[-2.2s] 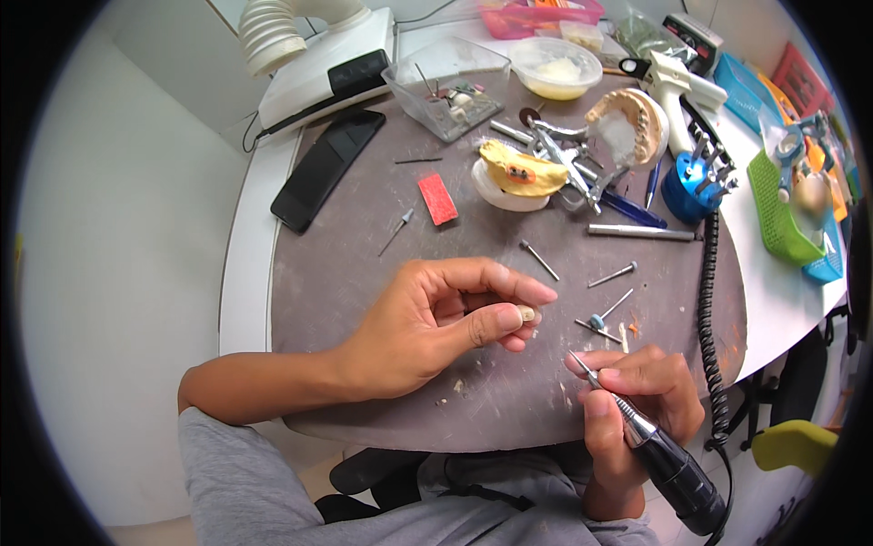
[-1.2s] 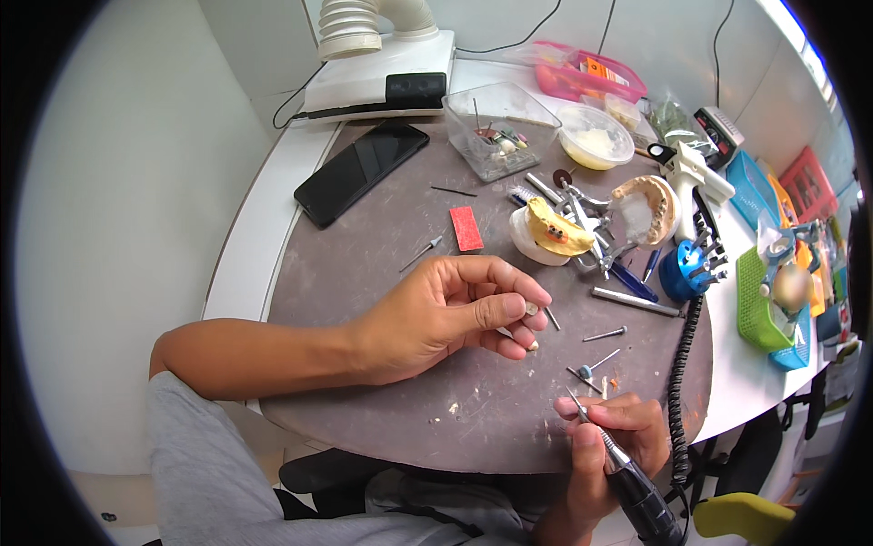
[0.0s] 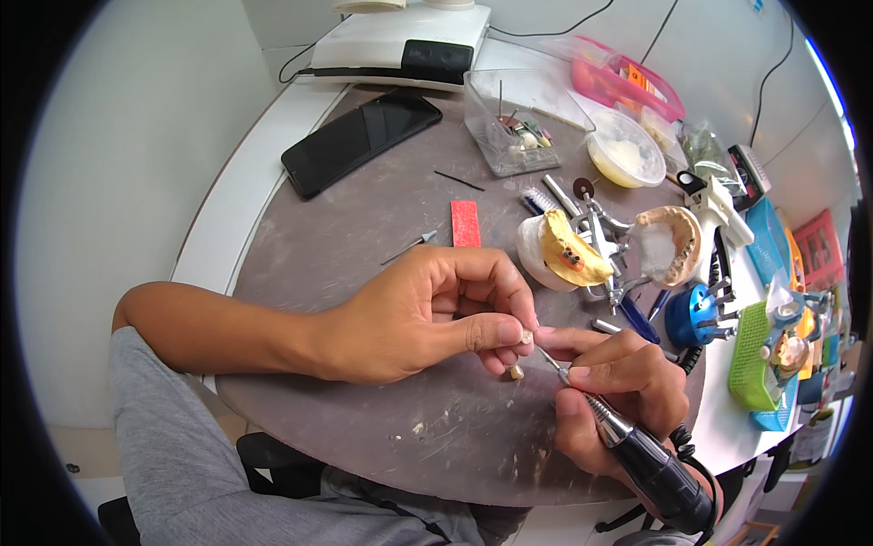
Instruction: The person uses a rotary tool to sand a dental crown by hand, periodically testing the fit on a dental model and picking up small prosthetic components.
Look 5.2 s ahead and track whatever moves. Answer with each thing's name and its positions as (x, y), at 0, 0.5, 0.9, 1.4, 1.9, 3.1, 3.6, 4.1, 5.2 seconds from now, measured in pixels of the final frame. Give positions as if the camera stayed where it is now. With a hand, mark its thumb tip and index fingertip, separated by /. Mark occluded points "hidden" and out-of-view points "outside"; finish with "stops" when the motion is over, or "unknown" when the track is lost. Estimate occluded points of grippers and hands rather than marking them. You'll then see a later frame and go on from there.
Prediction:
black and silver rotary handpiece: (636, 448) (631, 447) (620, 436) (627, 436) (634, 435) (668, 411) (648, 431) (642, 434) (623, 441)
left hand: (519, 338)/(524, 327) (522, 342)/(526, 330) (517, 350)/(523, 341) (515, 352)/(522, 342) (519, 352)/(524, 346) (514, 335)/(526, 315) (506, 347)/(518, 329) (508, 356)/(518, 332) (508, 354)/(510, 338)
right hand: (550, 392)/(583, 377) (546, 389)/(578, 375) (532, 386)/(558, 372) (539, 387)/(564, 373) (546, 388)/(570, 373) (598, 365)/(620, 341) (565, 381)/(586, 361) (550, 388)/(572, 368) (537, 389)/(564, 373)

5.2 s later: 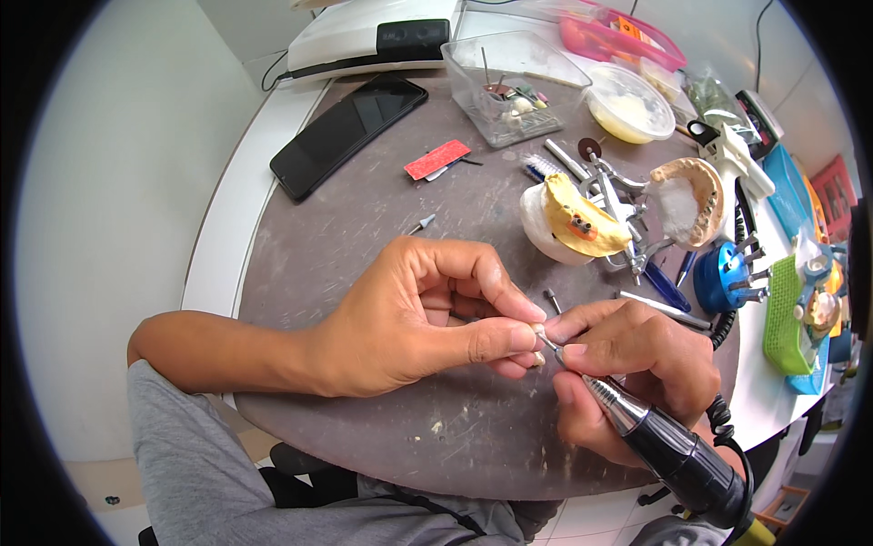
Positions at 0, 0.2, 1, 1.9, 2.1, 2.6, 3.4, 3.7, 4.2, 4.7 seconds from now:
small ivory dental crown: (539, 330) (540, 329) (538, 359) (537, 321) (538, 326) (538, 330) (536, 335) (536, 339) stops
black and silver rotary handpiece: (652, 434) (657, 427) (724, 370) (676, 433) (671, 430) (668, 427) (660, 411) (660, 412) (665, 412) (654, 420)
left hand: (520, 344)/(521, 326) (521, 340)/(521, 322) (523, 377)/(546, 356) (527, 314)/(530, 310) (530, 320)/(529, 314) (530, 324)/(531, 323) (527, 334)/(527, 327) (524, 335)/(526, 333) (524, 337)/(528, 332) (524, 343)/(527, 337)
right hand: (555, 379)/(583, 362) (559, 378)/(583, 358) (646, 308)/(656, 295) (580, 384)/(603, 359) (568, 382)/(595, 359) (566, 383)/(589, 359) (555, 380)/(571, 350) (566, 377)/(583, 355) (568, 373)/(586, 357) (556, 378)/(573, 354)

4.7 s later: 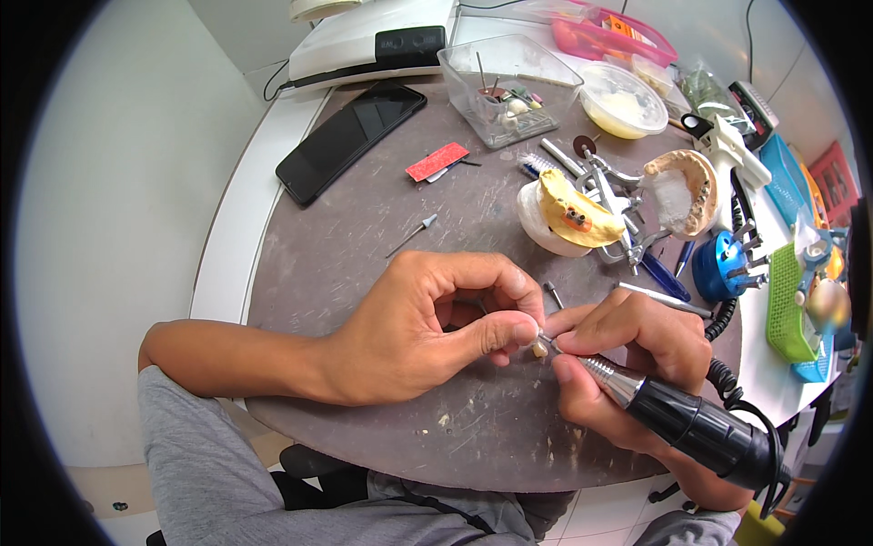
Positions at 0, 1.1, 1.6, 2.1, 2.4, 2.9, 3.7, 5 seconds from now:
small ivory dental crown: (540, 333) (541, 311) (540, 312) (540, 313) stops
black and silver rotary handpiece: (657, 405) (701, 399) (729, 368) (692, 413) (682, 418) (662, 405) (675, 400) (695, 407)
left hand: (527, 334)/(530, 329) (530, 310)/(532, 300) (535, 361)/(550, 346) (527, 312)/(538, 300) (528, 316)/(540, 301) (525, 323)/(538, 313) (529, 325)/(537, 316) (532, 310)/(544, 309)
right hand: (559, 368)/(575, 343) (605, 357)/(626, 337) (659, 322)/(668, 303) (585, 371)/(611, 342) (575, 371)/(602, 349) (560, 368)/(578, 342) (571, 368)/(590, 339) (596, 365)/(612, 343)

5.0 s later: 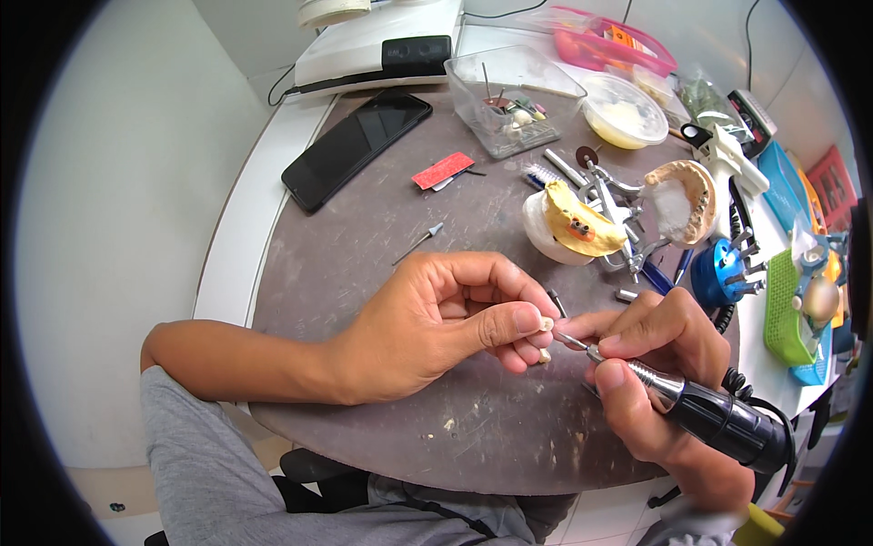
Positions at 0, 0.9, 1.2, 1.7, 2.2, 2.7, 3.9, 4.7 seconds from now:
small ivory dental crown: (546, 324) (525, 314) (532, 308) (544, 319) (548, 331) stops
black and silver rotary handpiece: (693, 407) (674, 407) (690, 397) (681, 409) (673, 402) (671, 395) (668, 392) (669, 411)
left hand: (535, 315)/(546, 315) (520, 309)/(537, 290) (522, 306)/(543, 301) (529, 316)/(538, 308) (536, 330)/(539, 325) (539, 328)/(538, 328) (534, 329)/(535, 325) (536, 337)/(538, 327)
right hand: (597, 368)/(612, 347) (595, 373)/(612, 348) (595, 355)/(613, 332) (585, 366)/(601, 346) (572, 373)/(589, 345) (569, 368)/(587, 339) (572, 364)/(590, 345) (576, 375)/(590, 353)

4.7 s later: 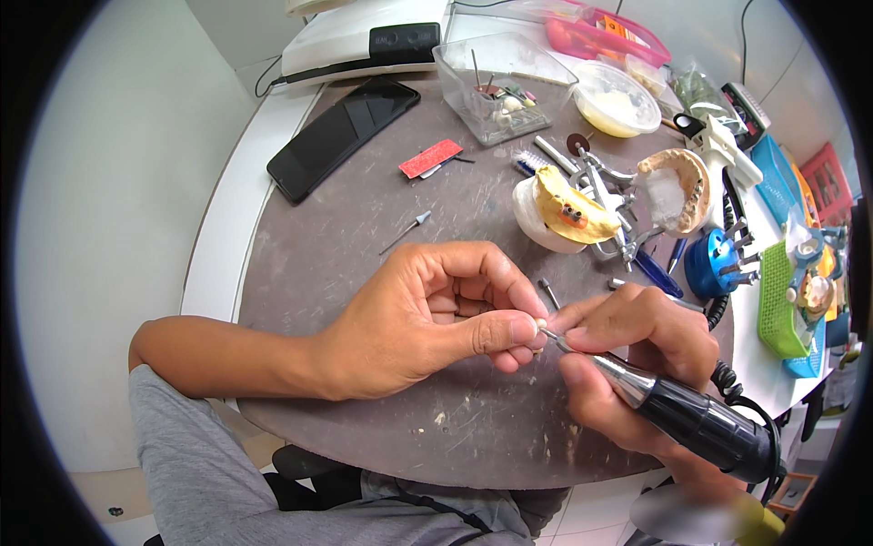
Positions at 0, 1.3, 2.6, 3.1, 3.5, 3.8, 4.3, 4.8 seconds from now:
black and silver rotary handpiece: (666, 403) (796, 374) (738, 333) stops
thin dark metal bur: hidden (592, 393) (592, 393) (585, 370) (590, 320) (564, 336) (558, 346) (556, 342)
left hand: (528, 328)/(530, 318) (507, 545)/(555, 536) (514, 310)/(518, 301) (530, 310)/(540, 297) (529, 310)/(548, 304) (531, 322)/(542, 315) (535, 339)/(541, 332) (532, 350)/(537, 332)
right hand: (570, 367)/(584, 344) (770, 360)/(752, 390) (763, 325)/(774, 306) (602, 385)/(607, 372) (609, 320)/(614, 307) (583, 348)/(600, 335) (577, 357)/(588, 348) (565, 349)/(580, 343)

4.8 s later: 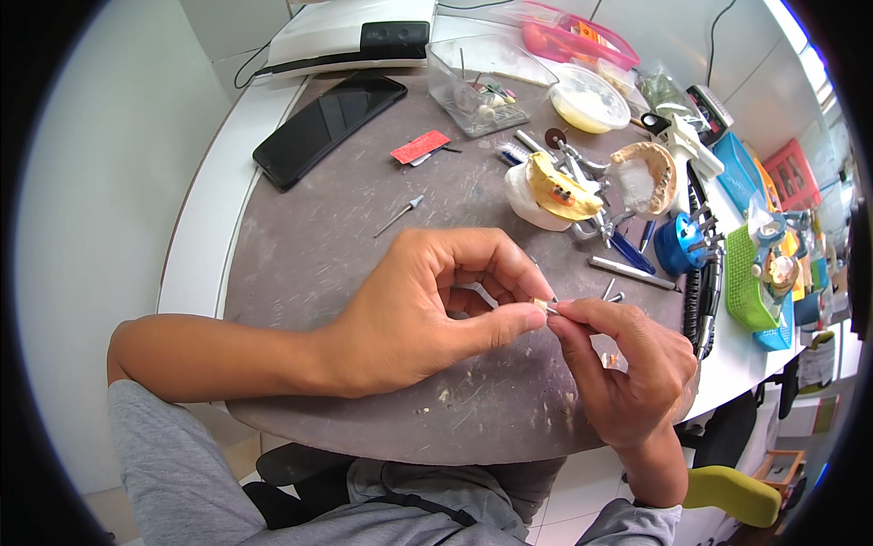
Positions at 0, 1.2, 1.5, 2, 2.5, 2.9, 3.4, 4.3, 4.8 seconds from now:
small ivory dental crown: (540, 306) (534, 285) (544, 282) (527, 262) (530, 294) (533, 298) (535, 302) stops
black and silver rotary handpiece: (709, 303) (706, 292) (746, 307) (715, 301) (670, 379) (660, 383) (651, 380) (651, 369) (651, 368)
thin dark metal bur: (552, 311) (568, 288) stops
left hand: (533, 318)/(535, 302) (533, 289)/(538, 279) (540, 291)/(541, 282) (523, 270)/(525, 259) (519, 307)/(514, 280) (520, 310)/(521, 285) (516, 319)/(522, 292) (516, 321)/(524, 299) (513, 318)/(518, 295)
right hand: (560, 319)/(575, 309) (700, 299)/(721, 333) (754, 321)/(741, 335) (689, 274)/(649, 214) (584, 354)/(610, 318) (566, 343)/(600, 321) (557, 343)/(590, 317) stops

